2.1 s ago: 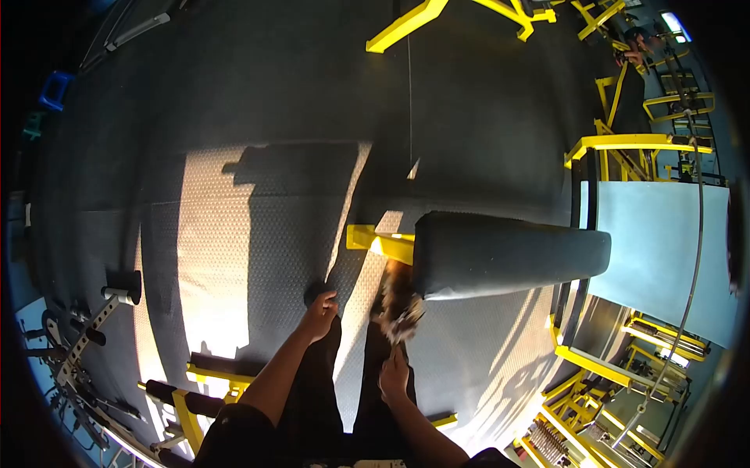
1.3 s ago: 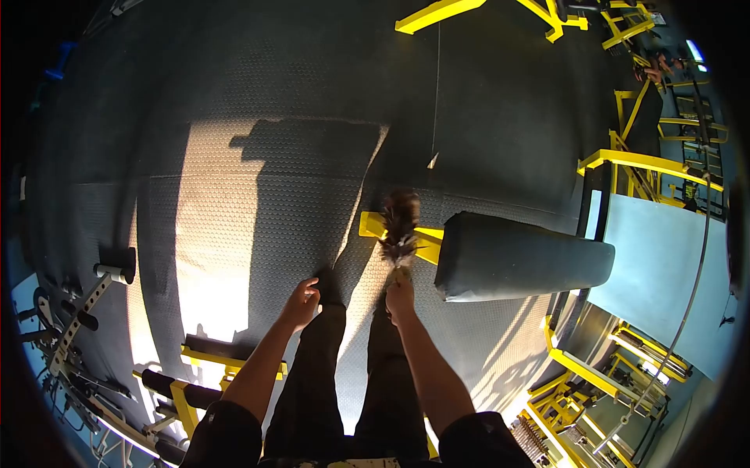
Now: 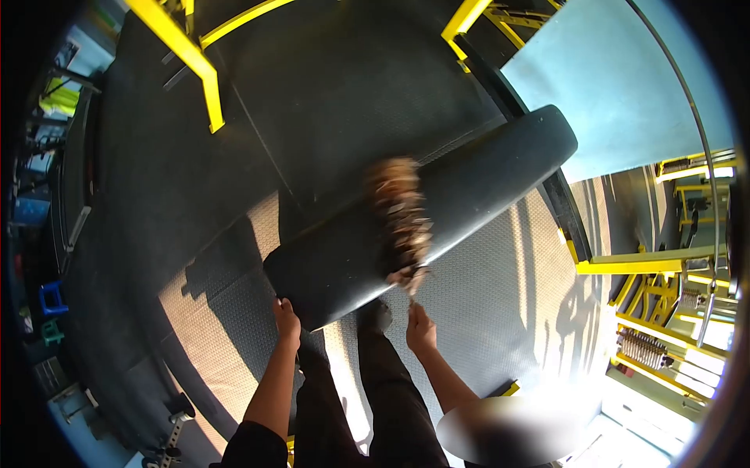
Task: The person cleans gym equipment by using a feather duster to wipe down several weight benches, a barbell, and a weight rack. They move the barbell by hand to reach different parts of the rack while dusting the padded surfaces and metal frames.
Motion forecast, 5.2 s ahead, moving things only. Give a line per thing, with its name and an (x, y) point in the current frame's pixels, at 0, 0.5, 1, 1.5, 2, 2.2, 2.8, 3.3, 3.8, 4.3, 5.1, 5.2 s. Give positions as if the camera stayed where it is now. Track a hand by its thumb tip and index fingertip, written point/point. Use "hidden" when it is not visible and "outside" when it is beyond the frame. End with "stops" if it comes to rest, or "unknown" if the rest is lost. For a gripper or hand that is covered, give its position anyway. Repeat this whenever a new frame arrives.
brown feather duster: (402, 225) (372, 249) (503, 182) (518, 164) (493, 155) (567, 145) (553, 120) (576, 163) (496, 241) (380, 318) (456, 146) (495, 137)
left hand: (285, 301)/(282, 298) (298, 302)/(277, 299) (301, 300)/(285, 282) (423, 229)/(427, 206) (493, 200)/(494, 180) (511, 202)/(509, 178) unknown
right hand: (411, 312)/(410, 308) (450, 312)/(448, 308) (488, 269)/(493, 253) (511, 241)/(515, 228) (546, 204)/(538, 198) (568, 196)/(565, 194) (578, 175)/(575, 174) (565, 203)/(559, 206) (504, 286)/(497, 288) (425, 339)/(425, 336) (508, 179)/(498, 175) (551, 169)/(541, 161)

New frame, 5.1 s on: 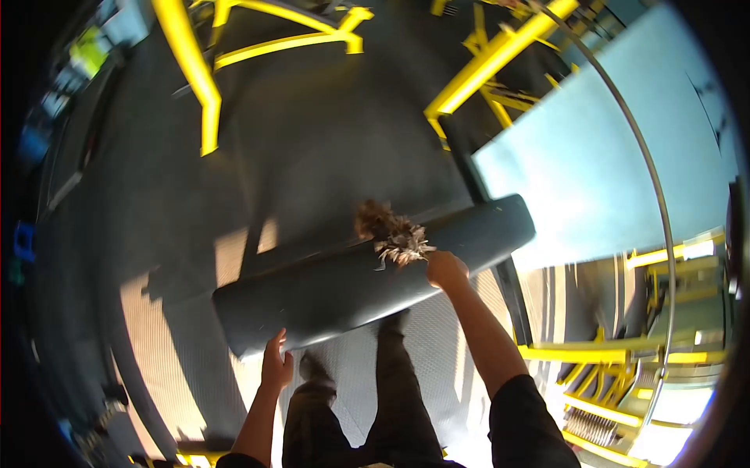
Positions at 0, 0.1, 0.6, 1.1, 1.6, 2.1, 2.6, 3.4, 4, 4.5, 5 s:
brown feather duster: (394, 234) (438, 228) (536, 207) (513, 209) (470, 147) (452, 128) (493, 159) (498, 156) (531, 219) (519, 304) (548, 282)
left hand: (288, 354)/(284, 333) (328, 328)/(328, 304) (458, 247)/(460, 228) (453, 236)/(450, 217) (461, 203)/(445, 191) (467, 211)/(442, 210) (466, 208)/(442, 209) (465, 213)/(442, 213) (467, 221)/(449, 210) (507, 269)/(521, 245) (498, 273)/(511, 241)
right hand: (435, 272)/(429, 265) (487, 264)/(480, 254) (552, 245)/(550, 245) (527, 264)/(524, 262) (502, 195)/(498, 182) (503, 150)/(490, 141) (520, 138)/(512, 145) (526, 161)/(518, 163) (533, 271)/(529, 272) (504, 348)/(503, 348) (551, 320)/(547, 312)

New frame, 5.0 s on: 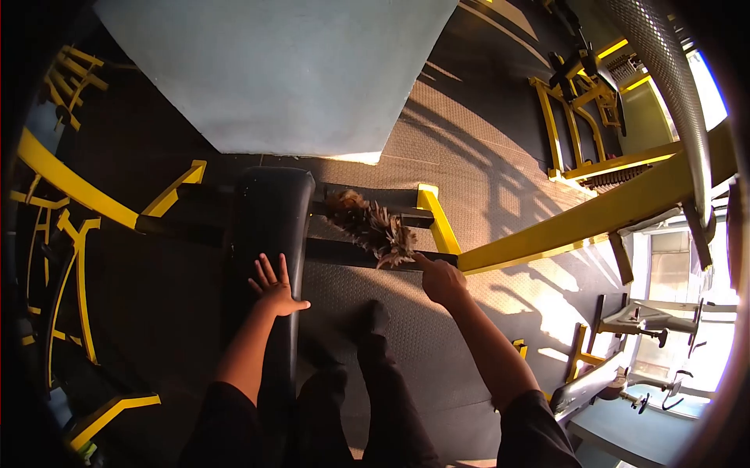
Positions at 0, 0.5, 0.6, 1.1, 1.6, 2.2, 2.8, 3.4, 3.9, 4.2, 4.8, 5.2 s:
brown feather duster: (374, 228) (357, 232) (350, 238) (400, 322) (447, 295) (364, 296) (436, 331) (628, 268) (572, 252) (533, 283) (536, 284) (666, 300)
left hand: (307, 308)/(277, 255) (277, 330)/(265, 298) (276, 328)/(264, 298) unknown
right hand: (430, 273)/(417, 261) (436, 227)/(421, 225) (439, 243)/(417, 236) (428, 390)/(423, 369) (448, 374)/(450, 356) (440, 335)/(426, 321) (467, 434)/(467, 407) (548, 409)/(581, 378) (578, 356)/(583, 334) (582, 314)/(575, 301) (571, 303)/(565, 298) (689, 320)/(693, 316)

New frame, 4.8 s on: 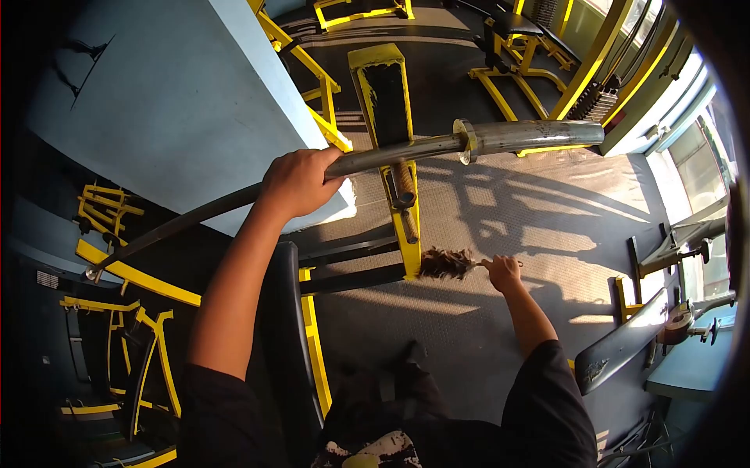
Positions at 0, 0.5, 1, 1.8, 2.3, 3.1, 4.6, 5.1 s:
brown feather duster: (446, 263) (464, 235) (499, 215) (452, 285) (446, 280) (524, 222) (424, 144) (426, 205)
left hand: (341, 178)/(336, 164) (342, 177)/(334, 169) (345, 180)/(336, 171) (353, 181)/(330, 180) (356, 181)/(334, 181) (353, 176)/(332, 172) (384, 48)/(356, 62) (394, 48)/(376, 35)
right hand: (493, 268)/(489, 265) (575, 235)/(576, 228) (596, 288)/(599, 280) (446, 334)/(450, 316) (440, 323)/(439, 320) (497, 302)/(505, 288) (515, 177)/(499, 177) (490, 203)/(477, 209)

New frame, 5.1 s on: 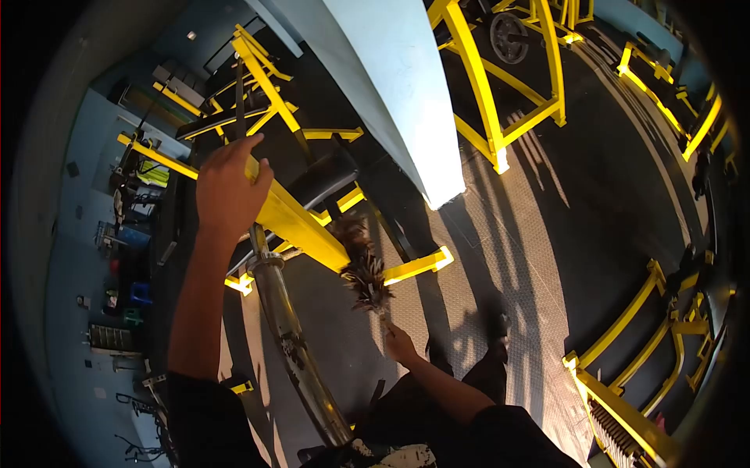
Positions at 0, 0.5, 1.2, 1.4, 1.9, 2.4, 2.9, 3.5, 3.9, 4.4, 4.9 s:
brown feather duster: (363, 267) (411, 272) (459, 246) (431, 241) (296, 134) (338, 369) (300, 325) (329, 334) (366, 341) (282, 247) (314, 240)
left hand: (263, 165)/(260, 143) (247, 156)/(244, 154) (247, 155)/(243, 159) (259, 153)/(257, 149) (268, 162)/(262, 156) (361, 439)/(340, 460) (354, 461)/(338, 439) (315, 429)/(307, 431) (317, 418)/(301, 432) (282, 327)/(258, 335) (254, 227)/(223, 228)
right hand: (387, 331)/(387, 320) (444, 313)/(439, 309) (483, 277)/(482, 283) (457, 276)/(459, 280) (410, 182)/(401, 182) (457, 234)/(424, 245) (457, 260)/(423, 261) (476, 288)/(445, 287) (497, 270)/(472, 268) (415, 220)/(396, 217) (412, 177)/(401, 184)

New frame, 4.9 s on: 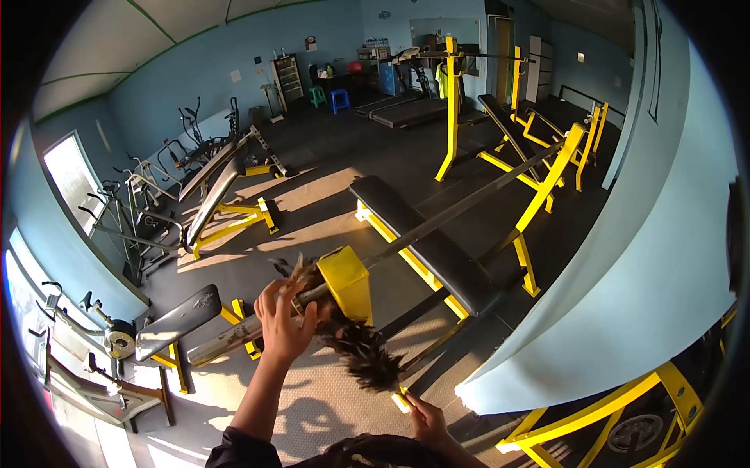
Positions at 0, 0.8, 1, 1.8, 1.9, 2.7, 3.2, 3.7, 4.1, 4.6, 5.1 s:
brown feather duster: (348, 332) (403, 245) (484, 203) (563, 148) (560, 150) (423, 196) (417, 346) (418, 364) (430, 350) (463, 320) (502, 306)
left hand: (311, 308)/(300, 286) (366, 339)/(377, 293) (360, 236)/(365, 202) (435, 252)/(447, 231) (434, 251)/(447, 230) (433, 237)/(433, 196) (399, 243)/(403, 226) (425, 371)/(424, 361) (413, 380)/(413, 368) (424, 322)/(424, 308) (440, 286)/(437, 287)
right hand: (411, 410)/(408, 400) (470, 325)/(468, 322) (491, 286)/(489, 285) (561, 181)/(559, 188) (553, 183)/(550, 190) (442, 290)/(442, 290) (458, 395)/(459, 399) (446, 404)/(440, 390) (453, 373)/(450, 363) (483, 340)/(482, 338) (523, 304)/(518, 304)

